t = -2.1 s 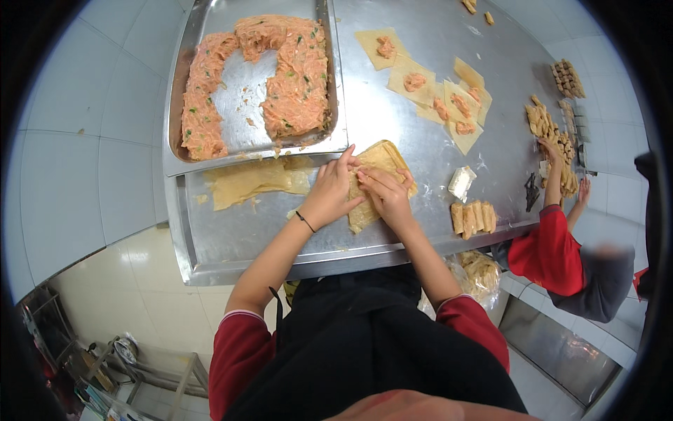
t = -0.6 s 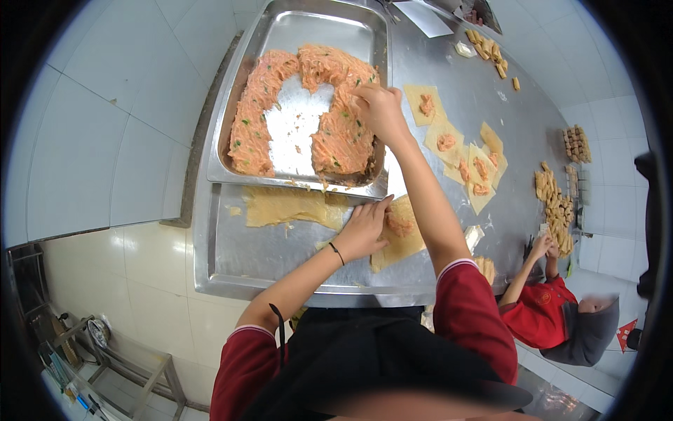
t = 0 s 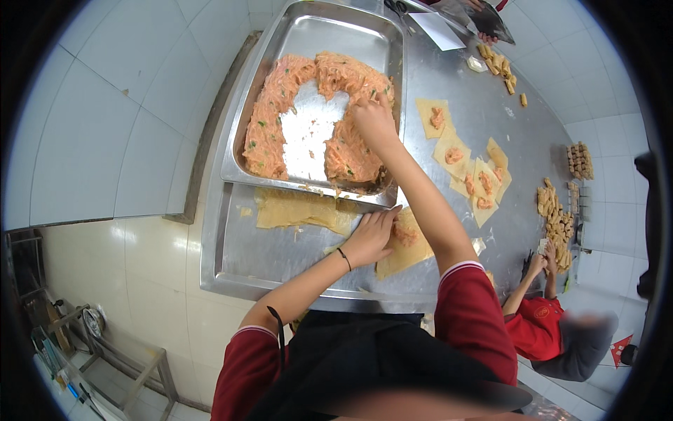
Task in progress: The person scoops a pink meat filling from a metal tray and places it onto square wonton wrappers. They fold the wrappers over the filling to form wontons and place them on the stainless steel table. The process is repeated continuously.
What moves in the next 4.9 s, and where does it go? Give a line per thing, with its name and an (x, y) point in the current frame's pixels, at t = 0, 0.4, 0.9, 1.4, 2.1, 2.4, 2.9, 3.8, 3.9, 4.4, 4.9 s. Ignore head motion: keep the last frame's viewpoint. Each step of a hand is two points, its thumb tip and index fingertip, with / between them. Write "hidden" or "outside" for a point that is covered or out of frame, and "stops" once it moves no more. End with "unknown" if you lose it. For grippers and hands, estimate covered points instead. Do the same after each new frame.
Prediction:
yellow square wonton wrapper: (405, 240) (405, 240) (405, 240) (400, 240) (430, 233) (438, 210) (458, 193) stops
dollop of pink meat filling: (405, 235) (405, 235) (401, 232) (396, 230) (431, 228) (439, 203) (455, 192) stops
left hand: (389, 251)/(397, 206) (390, 248)/(397, 205) (389, 248)/(395, 202) (382, 231)/(386, 210) (401, 241)/(403, 231) (394, 254)/(401, 244) (396, 253)/(403, 244) (399, 256)/(407, 243) stops
right hand: (364, 117)/(360, 116) (370, 128)/(364, 128) (412, 234)/(414, 220) (397, 239)/(401, 224) (424, 233)/(424, 222) (443, 209)/(443, 201) (384, 140)/(383, 123) (366, 128)/(370, 125) (357, 106)/(359, 95) (342, 85)/(345, 73) (341, 84)/(347, 75)

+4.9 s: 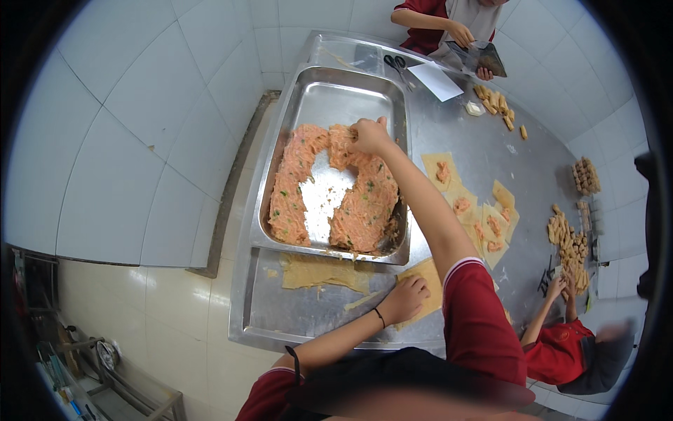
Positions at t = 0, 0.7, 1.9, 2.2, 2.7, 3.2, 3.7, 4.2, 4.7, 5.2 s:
yellow square wonton wrapper: (423, 288) (423, 288) (423, 288) (423, 288) (423, 288) (423, 288) (423, 288) (423, 288) (457, 281) (479, 204)
dollop of pink meat filling: hidden hidden hidden (333, 173) (325, 163) (431, 254) (418, 285) (416, 285) (461, 281) (470, 240)
left hand: (420, 306)/(426, 297) (427, 303)/(435, 286) (426, 302)/(431, 284) (423, 302)/(429, 288) (424, 302)/(431, 289) (407, 295)/(416, 274) (404, 296)/(413, 264) (404, 296)/(413, 267) (412, 296)/(416, 276) (409, 297)/(418, 285)
right hand: (353, 149)/(357, 140) (342, 156)/(341, 157) (338, 160)/(336, 163) (336, 174)/(337, 176) (331, 173)/(331, 173) (434, 259)/(428, 251) (429, 287)/(432, 285) (421, 289)/(424, 277) (468, 280)/(462, 269) (471, 183)/(474, 177)

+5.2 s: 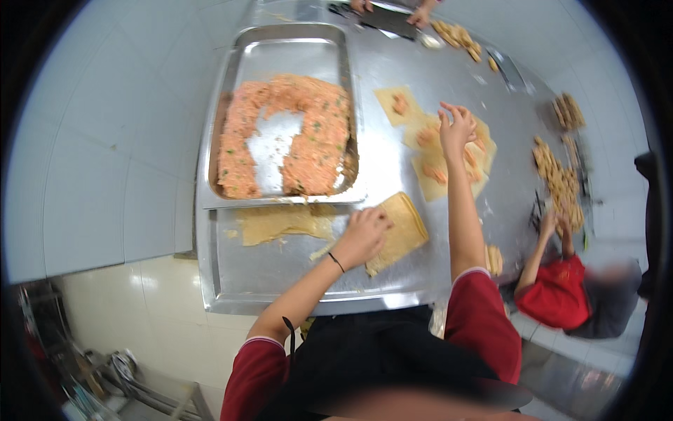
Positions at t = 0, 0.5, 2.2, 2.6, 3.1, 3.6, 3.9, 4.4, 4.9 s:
dollop of pink meat filling: (442, 172) (444, 132) stops
dollop of pink meat filling: hidden hidden (375, 160) (393, 225) (393, 226) (395, 229) (395, 229) hidden hidden
left hand: (383, 240)/(390, 225) (385, 238)/(392, 223) (385, 235)/(395, 221) (383, 242)/(389, 207) (384, 243)/(387, 205) (386, 244)/(389, 208) (387, 243)/(390, 212) (394, 235)/(396, 212) (392, 229)/(396, 208)
right hand: (433, 112)/(436, 105) (279, 110)/(277, 103) (373, 158)/(372, 148) (400, 233)/(397, 222) (406, 231)/(404, 227) (336, 134)/(333, 119) (301, 109)/(299, 101) (298, 110)/(298, 111) (296, 112)/(297, 111)

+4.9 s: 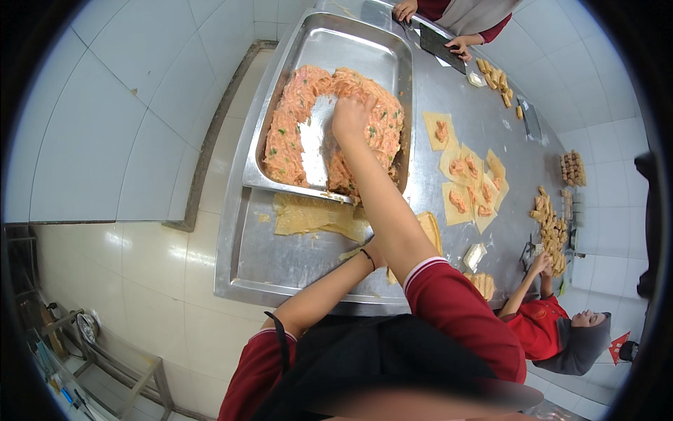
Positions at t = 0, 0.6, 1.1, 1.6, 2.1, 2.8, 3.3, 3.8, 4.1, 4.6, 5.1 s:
yellow square wonton wrapper: (428, 233) (428, 233) (428, 233) (431, 252) (426, 248) (508, 229) (500, 221) stops
dollop of pink meat filling: hidden hidden (411, 240) (405, 239) (409, 244) (468, 230) (499, 222) stops
left hand: (409, 243)/(416, 224) (408, 251)/(415, 225) (400, 255)/(411, 220) (396, 244)/(405, 219) (396, 237)/(398, 221) (401, 259)/(409, 250) (406, 256)/(412, 248) (410, 261)/(418, 250) stops
right hand: (345, 110)/(345, 109) (342, 115)/(340, 116) (424, 246)/(424, 234) (408, 245)/(412, 233) (430, 245)/(428, 232) (503, 205)/(505, 203) (359, 121)/(359, 102) (347, 97)/(355, 88) (347, 98)/(350, 89) (346, 78)/(349, 81) (372, 88)/(372, 90)

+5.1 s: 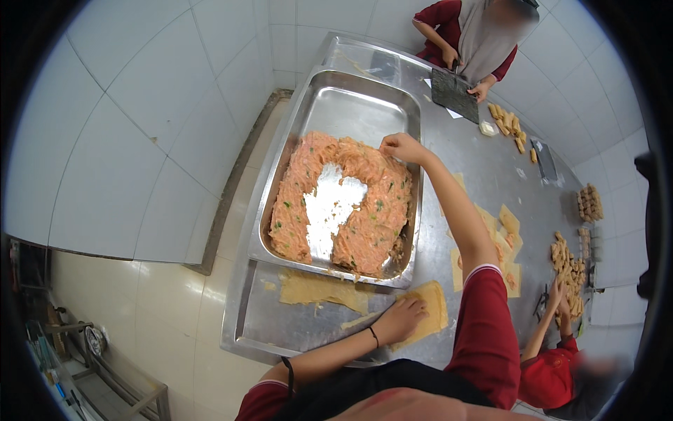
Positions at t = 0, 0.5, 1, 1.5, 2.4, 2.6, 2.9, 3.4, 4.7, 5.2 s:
right hand: (381, 151)/(382, 152) (391, 172)/(386, 172) (380, 145)/(380, 147) (395, 158)/(393, 161) (404, 187)/(404, 188) (404, 196)/(402, 197) (376, 188)/(373, 187) (395, 168)/(389, 161) (386, 153)/(380, 148) (394, 170)/(383, 166)

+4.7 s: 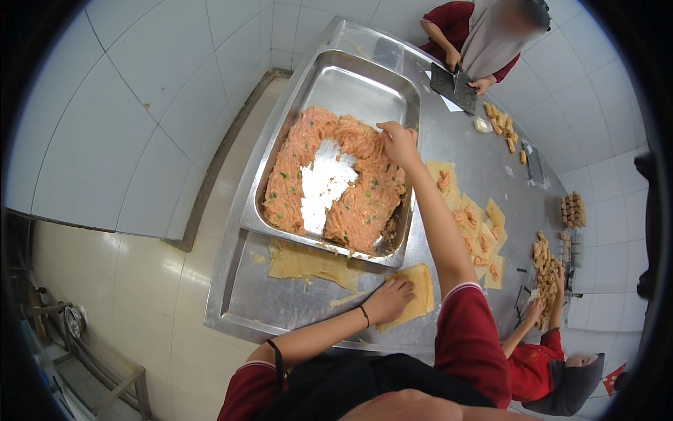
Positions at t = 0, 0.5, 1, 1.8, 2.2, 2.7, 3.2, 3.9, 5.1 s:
left hand: (402, 307)/(413, 296) (402, 308)/(412, 297) (403, 307)/(415, 295) (402, 305)/(413, 295) (402, 307)/(413, 296) (402, 307)/(414, 295) (403, 306)/(414, 295) (409, 306)/(416, 293) (389, 299)/(403, 265)
right hand: (383, 135)/(377, 130) (389, 153)/(379, 148) (371, 133)/(364, 129) (365, 163)/(361, 157) (358, 129)/(352, 124) (367, 148)/(363, 146) (373, 152)/(372, 145) (344, 169)/(345, 170) (401, 290)/(402, 281)

